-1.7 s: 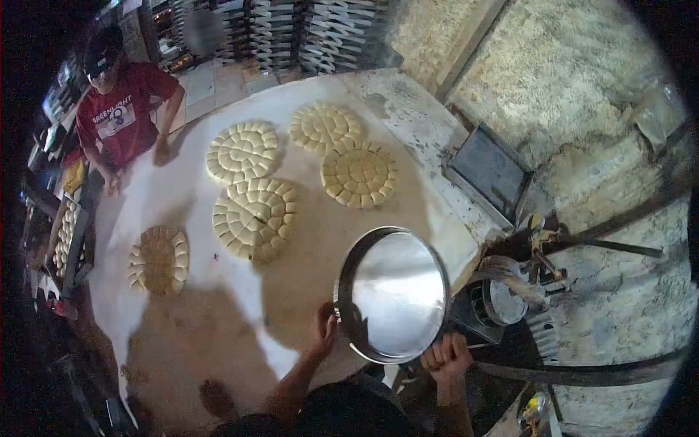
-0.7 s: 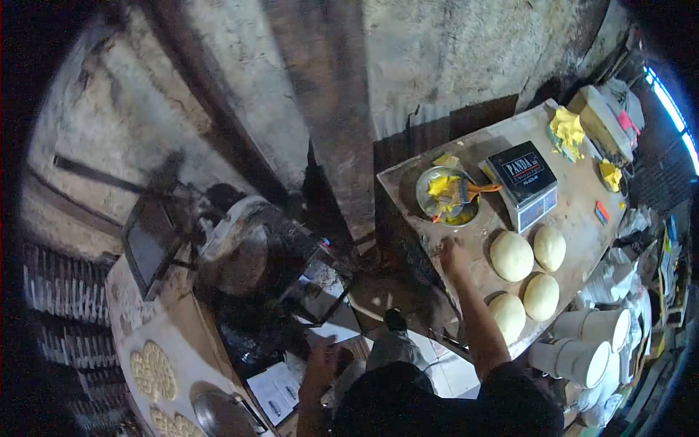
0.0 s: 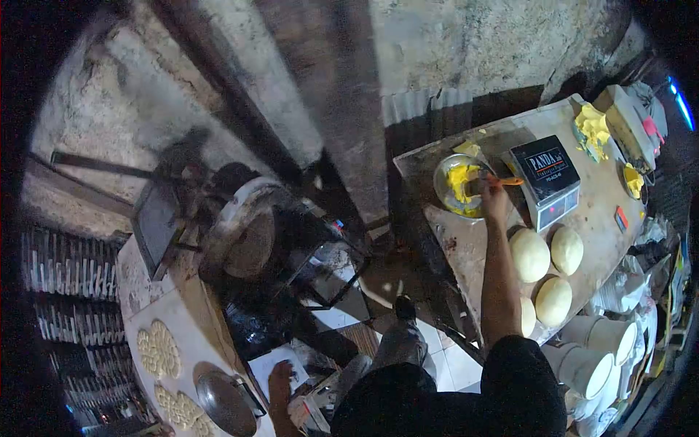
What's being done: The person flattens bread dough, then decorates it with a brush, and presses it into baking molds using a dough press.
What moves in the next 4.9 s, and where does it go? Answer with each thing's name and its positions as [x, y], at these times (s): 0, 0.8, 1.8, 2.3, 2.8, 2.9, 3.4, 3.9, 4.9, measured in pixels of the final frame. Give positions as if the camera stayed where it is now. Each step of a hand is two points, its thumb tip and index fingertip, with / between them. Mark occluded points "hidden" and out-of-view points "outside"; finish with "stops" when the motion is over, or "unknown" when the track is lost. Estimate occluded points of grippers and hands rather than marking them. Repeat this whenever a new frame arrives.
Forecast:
round metal pan: [227, 402] [206, 417] [214, 410] [223, 400] stops
pastry brush with orange-tipped handle: [486, 185] [223, 411] [220, 372] [222, 382] [440, 232] [475, 201] stops
large round piece of dough: [523, 317] [523, 317] [523, 317] [523, 317] [523, 317] [523, 317] [523, 317] [523, 317] [359, 366]
left hand: [286, 369]/[289, 366] [243, 430]/[236, 431] [242, 427]/[236, 427] [246, 427]/[240, 428] [294, 382]/[282, 388] [307, 358]/[291, 351] [351, 290]/[351, 291] [446, 292]/[443, 293] [331, 363]/[337, 354]
right hand: [485, 184]/[483, 183] [217, 416]/[219, 415] [210, 391]/[203, 385] [210, 398]/[213, 393] [447, 234]/[442, 234] [469, 220]/[464, 215] [488, 362]/[484, 358] [522, 355]/[519, 351] [352, 358]/[345, 344]

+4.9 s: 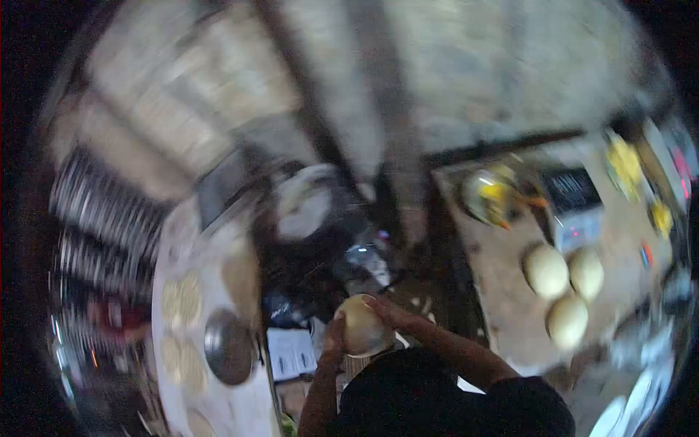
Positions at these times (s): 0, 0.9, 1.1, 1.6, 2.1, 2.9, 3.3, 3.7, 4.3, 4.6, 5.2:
large round piece of dough: [363, 324] [152, 300] [171, 330] [144, 380] [224, 416] [252, 416] [227, 393] [213, 339] [208, 348] [226, 348] [202, 354]
left hand: [339, 315]/[347, 315] [143, 306]/[135, 300] [160, 333]/[149, 328] [158, 393]/[151, 392] [214, 429]/[218, 428] [240, 434]/[252, 433] [210, 407]/[219, 395] [217, 376]/[219, 375] [228, 339]/[222, 334] [239, 350]/[241, 343] [217, 353]/[215, 348]
right hand: [358, 307]/[356, 300] [138, 295]/[129, 267] [152, 324]/[151, 319] [148, 395]/[148, 392] [204, 404]/[207, 400] [237, 402]/[240, 398] [210, 385]/[213, 380] [235, 347]/[234, 346] [204, 345]/[198, 339] [232, 360]/[223, 355] [210, 352]/[212, 354]

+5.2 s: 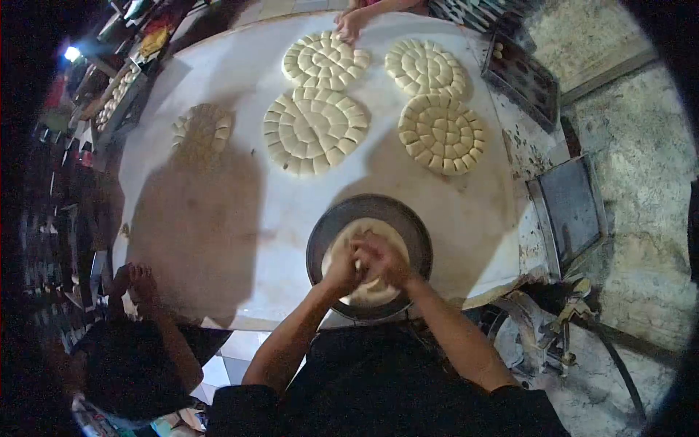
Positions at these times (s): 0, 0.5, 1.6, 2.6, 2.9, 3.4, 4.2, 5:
pastry brush with orange-tipped handle: hidden hidden hidden outside outside outside [395, 238] [343, 282]
large round piece of dough: [366, 261] [378, 262] [388, 292] [445, 415] [445, 415] [407, 327] [362, 242] [367, 258]
left hand: [367, 268]/[372, 251] [361, 257]/[364, 229] [367, 239]/[358, 229] outside/[425, 436] [432, 404]/[434, 394] [401, 308]/[406, 291] [355, 279]/[353, 249] [326, 355]/[319, 341]
right hand: [366, 253]/[359, 238] [363, 272]/[371, 242] [412, 250]/[419, 237] outside outside outside [389, 264]/[399, 237] [351, 301]/[357, 286]

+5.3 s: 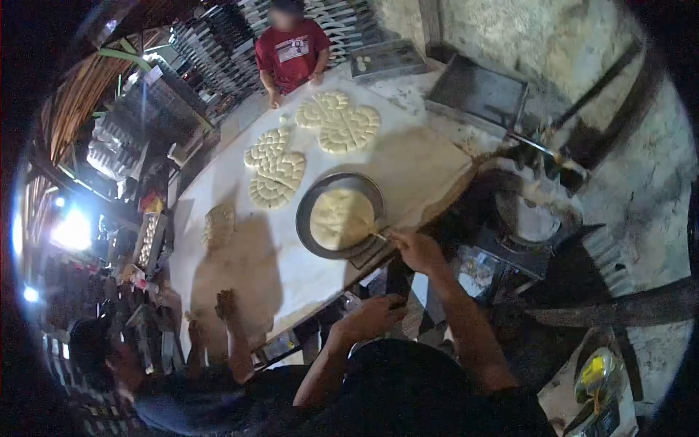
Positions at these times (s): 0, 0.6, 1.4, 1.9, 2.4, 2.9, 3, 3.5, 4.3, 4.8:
round metal pan: [341, 215] [341, 215] [337, 216] [406, 267] [479, 306] [493, 264] [497, 257] [521, 244] [513, 232] [513, 232]
pastry brush with orange-tipped handle: [371, 231] [568, 385] hidden hidden hidden hidden hidden hidden hidden hidden
large round piece of dough: [342, 219] [342, 219] [337, 219] [405, 270] [476, 308] [495, 269] [502, 264] hidden hidden hidden
long metal dough press lever: [595, 87] [595, 87] [595, 87] [595, 87] [595, 87] [595, 87] [595, 87] [595, 87] [613, 49] [568, 236]
short dough press latch handle: hidden hidden [534, 149] [534, 149] [534, 149] [534, 149] [534, 149] [534, 156] [527, 149] [522, 156]
left hand: [403, 311]/[399, 306] [411, 336]/[410, 338] [311, 282]/[320, 286] [363, 283]/[366, 290] [456, 279]/[446, 284] [545, 148]/[548, 159] [563, 130]/[561, 128] [528, 155]/[523, 145] [530, 160]/[524, 151] [526, 159]/[517, 153]
right hand: [397, 245]/[393, 233] [570, 392]/[565, 385] [379, 235]/[382, 237] [465, 293]/[456, 291] [497, 354]/[490, 353] [496, 299]/[485, 297] [504, 284]/[492, 283] [513, 259]/[499, 261] [642, 61]/[631, 60] [554, 362]/[551, 371]

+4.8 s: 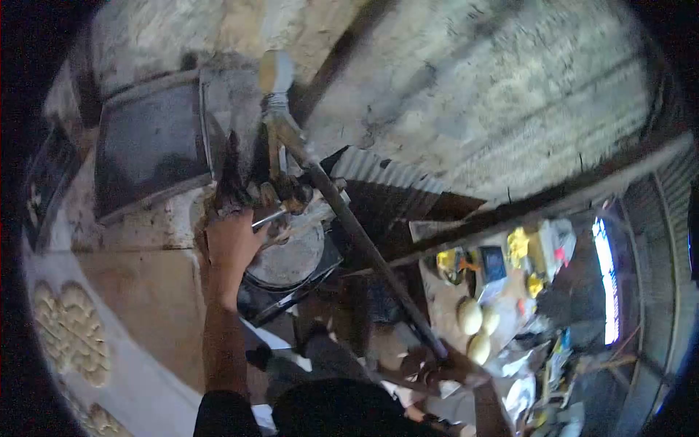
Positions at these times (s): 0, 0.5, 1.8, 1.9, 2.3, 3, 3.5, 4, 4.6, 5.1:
round metal pan: [286, 275] [286, 275] [286, 275] [286, 275] [286, 275] [286, 275] [286, 275] [286, 275] [289, 269] [314, 282]
long metal dough press lever: [371, 257] [387, 265] [324, 272] [332, 276] [328, 259] [343, 270] [349, 261] [342, 41] [314, 28] [314, 28]
short dough press latch handle: [257, 223] [268, 229] [250, 203] [250, 203] [250, 203] [250, 203] [248, 191] [248, 184] [257, 191] [257, 191]
left hand: [266, 226]/[248, 223] [273, 220]/[256, 223] [384, 323]/[378, 327] [389, 326]/[384, 335] [364, 315]/[359, 315] [280, 242]/[271, 236] [258, 172]/[239, 193] [254, 177]/[241, 185] [265, 390]/[259, 388] [307, 335]/[295, 325]
right hand: [458, 350]/[459, 350] [400, 336]/[408, 335] [359, 351]/[358, 344] [367, 358]/[368, 354] [373, 361]/[372, 352] [377, 359]/[376, 349] [476, 317]/[484, 303] [487, 19]/[493, 24] [317, 282]/[307, 288] [358, 276]/[347, 289]

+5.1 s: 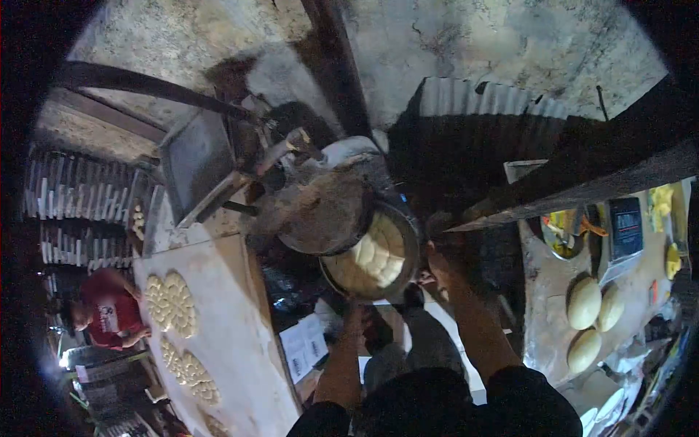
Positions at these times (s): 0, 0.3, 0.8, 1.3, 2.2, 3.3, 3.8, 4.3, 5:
round metal pan: [371, 253] [406, 305] [233, 414] [170, 421] [222, 367] [236, 359] [236, 359] [239, 346] [219, 361]
pastry brush with orange-tipped handle: [567, 239] [567, 239] hidden hidden hidden [581, 226] [602, 249] [207, 402] [194, 371]
large round piece of dough: [369, 253] [408, 305] [286, 354] [187, 377] [191, 419] stops
left hand: [368, 309]/[359, 296] [373, 327]/[369, 319] [279, 349]/[287, 335] [163, 412]/[161, 402] [249, 395]/[236, 394] [332, 357]/[332, 352] [277, 399]/[288, 401] [254, 378]/[243, 377] [246, 388]/[232, 384]
right hand: [432, 244]/[425, 258] [469, 270]/[458, 282] outside/[299, 432] [152, 432]/outside [267, 385]/[269, 375] [557, 220]/[563, 214] [605, 246]/[605, 241] [235, 375]/[236, 368] [213, 359]/[213, 357]

